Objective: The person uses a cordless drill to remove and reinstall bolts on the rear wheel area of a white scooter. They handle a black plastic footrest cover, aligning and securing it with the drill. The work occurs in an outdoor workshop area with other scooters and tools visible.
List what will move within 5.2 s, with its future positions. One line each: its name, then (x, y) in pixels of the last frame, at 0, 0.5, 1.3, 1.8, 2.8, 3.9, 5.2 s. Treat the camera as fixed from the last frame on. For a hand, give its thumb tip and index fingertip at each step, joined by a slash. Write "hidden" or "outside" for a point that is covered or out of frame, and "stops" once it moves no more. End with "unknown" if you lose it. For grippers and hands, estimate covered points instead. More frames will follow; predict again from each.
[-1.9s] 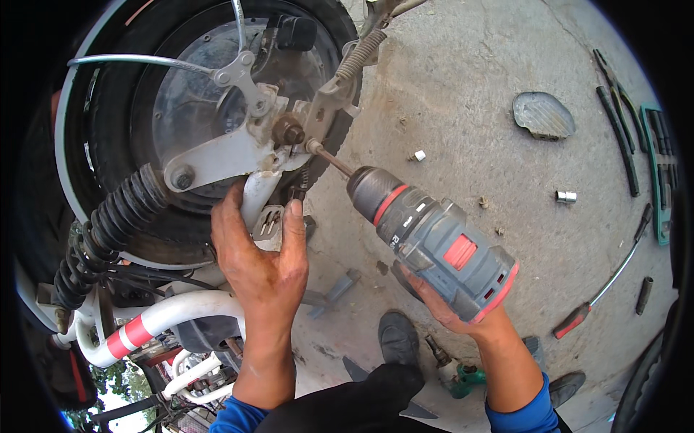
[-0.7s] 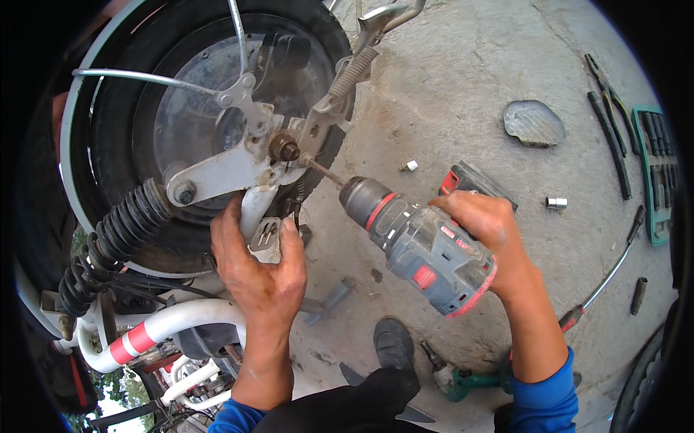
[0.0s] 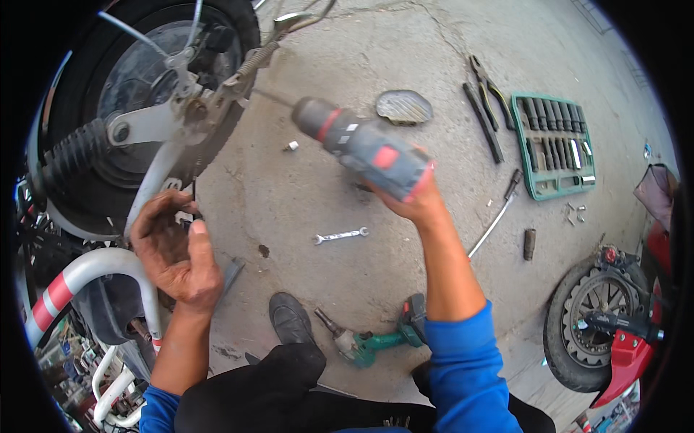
grey and red cordless drill: (369, 154) (519, 216) (439, 215) (391, 198) (320, 161) (311, 146) (362, 116)
silver bolt with washer: hidden (315, 217) (304, 188) (291, 205) (223, 113) (224, 115) hidden
left hand: (196, 224)/(162, 195) (323, 222)/(321, 207) (301, 198)/(303, 181) (282, 210)/(291, 198) (219, 123)/(230, 111) (194, 178)/(155, 163) (196, 173)/(159, 162)
right hand: (358, 178)/(358, 155) (496, 212)/(504, 194) (410, 271)/(418, 259) (422, 267)/(420, 242) (295, 219)/(295, 199) (302, 207)/(302, 196) (383, 153)/(380, 116)

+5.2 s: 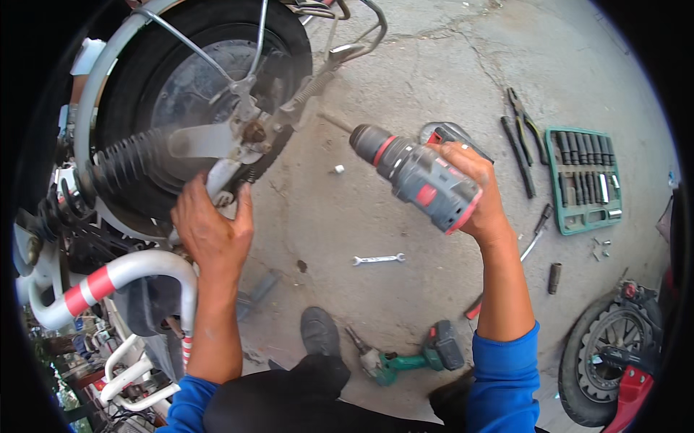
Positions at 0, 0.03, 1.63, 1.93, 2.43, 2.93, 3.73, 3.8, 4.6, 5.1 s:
grey and red cordless drill: (425, 182) (443, 186) (562, 339) (550, 340) stops
black ribbed plastic cover: (439, 130) (439, 130) (439, 130) (439, 130) (439, 130) (439, 130) (305, 169) (300, 170) (311, 164) (304, 152)
left hand: (247, 189)/(211, 174) (246, 188)/(210, 173) (261, 256)/(227, 202) (374, 392)/(376, 333) outside/(410, 392) outside/(408, 392) (252, 184)/(267, 180) (252, 180)/(264, 175) (266, 186)/(275, 175) (255, 173)/(261, 162)
right hand: (426, 187)/(426, 152) (438, 189)/(439, 155) (520, 311)/(532, 298) (476, 215)/(487, 206) (389, 254)/(386, 253) (466, 155)/(488, 150) (356, 157)/(330, 127) (359, 132)/(345, 103) (265, 84)/(273, 83) (263, 92)/(272, 86)

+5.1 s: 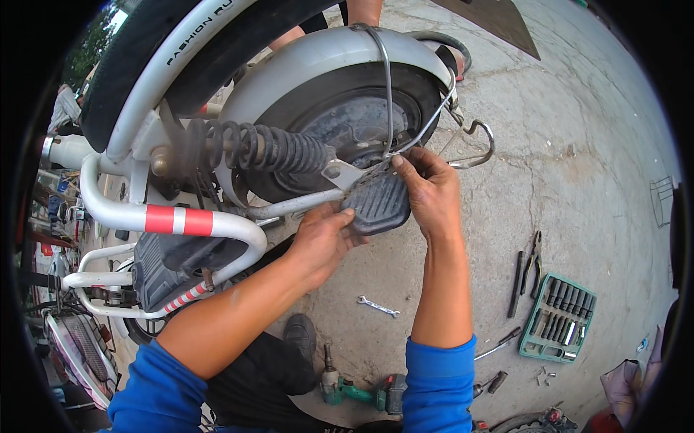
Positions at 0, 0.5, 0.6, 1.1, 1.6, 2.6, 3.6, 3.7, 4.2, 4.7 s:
black ribbed plastic cover: (377, 204) (372, 200) (365, 195) (350, 184) (365, 200) (383, 223) (387, 225) (388, 225) (399, 217) (398, 223)
small metal screw: hidden hidden hidden (412, 299) (434, 233) hidden hidden hidden hidden hidden
left hand: (351, 208)/(357, 201) (349, 207)/(353, 198) (341, 205)/(348, 197) (335, 202)/(339, 193) (341, 208)/(350, 200) (368, 218)/(370, 212) (365, 218)/(373, 211) (367, 217)/(373, 210) (364, 200)/(375, 171) (371, 204)/(391, 154)
right hand: (393, 158)/(397, 153) (423, 172)/(424, 163) (475, 212)/(471, 199) (413, 305)/(418, 297) (428, 244)/(440, 238) (387, 193)/(395, 187) (387, 192)/(394, 189) (388, 191)/(395, 188) (382, 191)/(390, 184) (390, 190)/(395, 182)

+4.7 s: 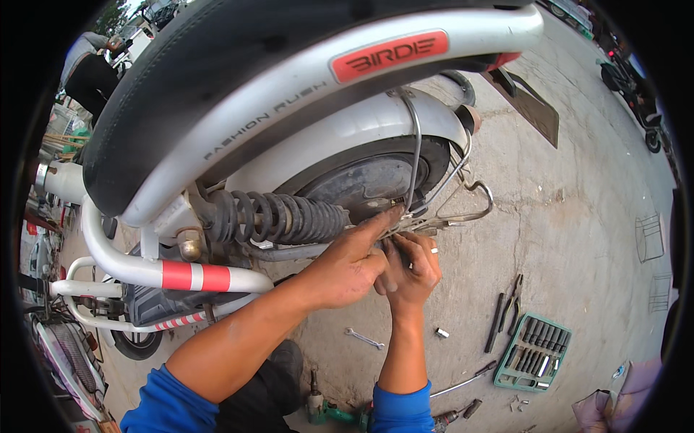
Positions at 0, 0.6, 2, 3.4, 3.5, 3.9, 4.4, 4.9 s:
black ribbed plastic cover: (390, 265) (399, 266) (377, 264) (375, 256) stops
left hand: (375, 262)/(397, 212) (383, 266)/(396, 203) (374, 249)/(387, 255) (367, 243)/(381, 243) stops

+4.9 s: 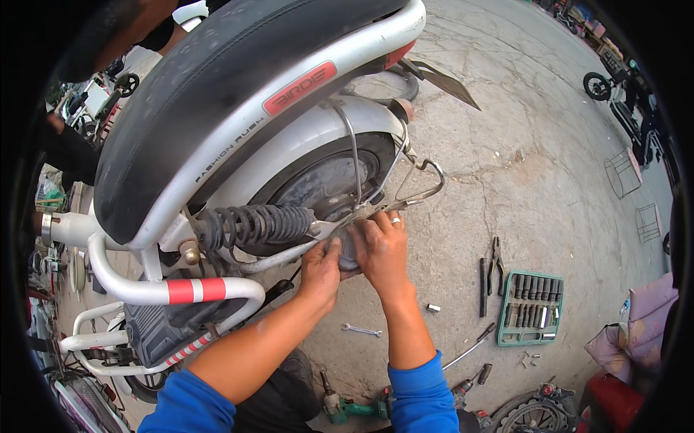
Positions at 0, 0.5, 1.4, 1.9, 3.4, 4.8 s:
black ribbed plastic cover: (347, 249) (352, 253) (358, 252) (347, 251) (359, 243) (350, 235)
left hand: (337, 238)/(348, 237) (346, 241)/(353, 248) (353, 242)/(359, 254) (330, 264)/(328, 253) (350, 250)/(353, 208) (335, 248)/(334, 200)

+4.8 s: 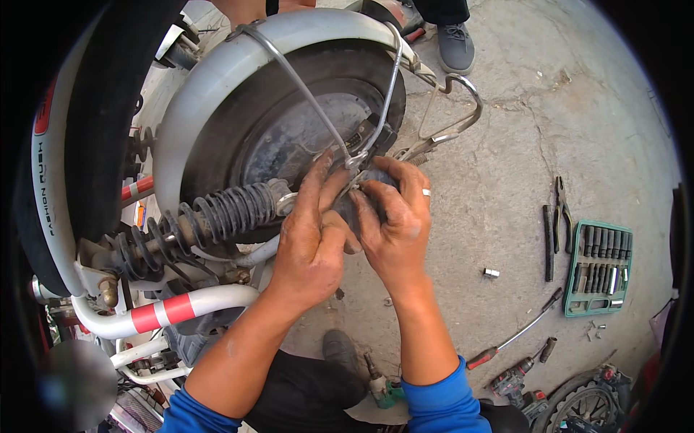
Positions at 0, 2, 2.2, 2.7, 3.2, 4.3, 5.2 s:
black ribbed plastic cover: (358, 200) (363, 225) (373, 212) (363, 219) (369, 220) hidden (384, 217)
left hand: (335, 224)/(324, 157) (333, 211)/(345, 206) (345, 200)/(353, 195) (345, 196)/(354, 190) (354, 200)/(359, 185) (391, 212)/(390, 206) (375, 197)/(387, 206)
right hand: (360, 195)/(370, 185) (367, 158)/(364, 157) (372, 163)/(367, 158) (374, 192)/(381, 179) (371, 189)/(377, 177) (399, 194)/(395, 175) (386, 189)/(393, 175)

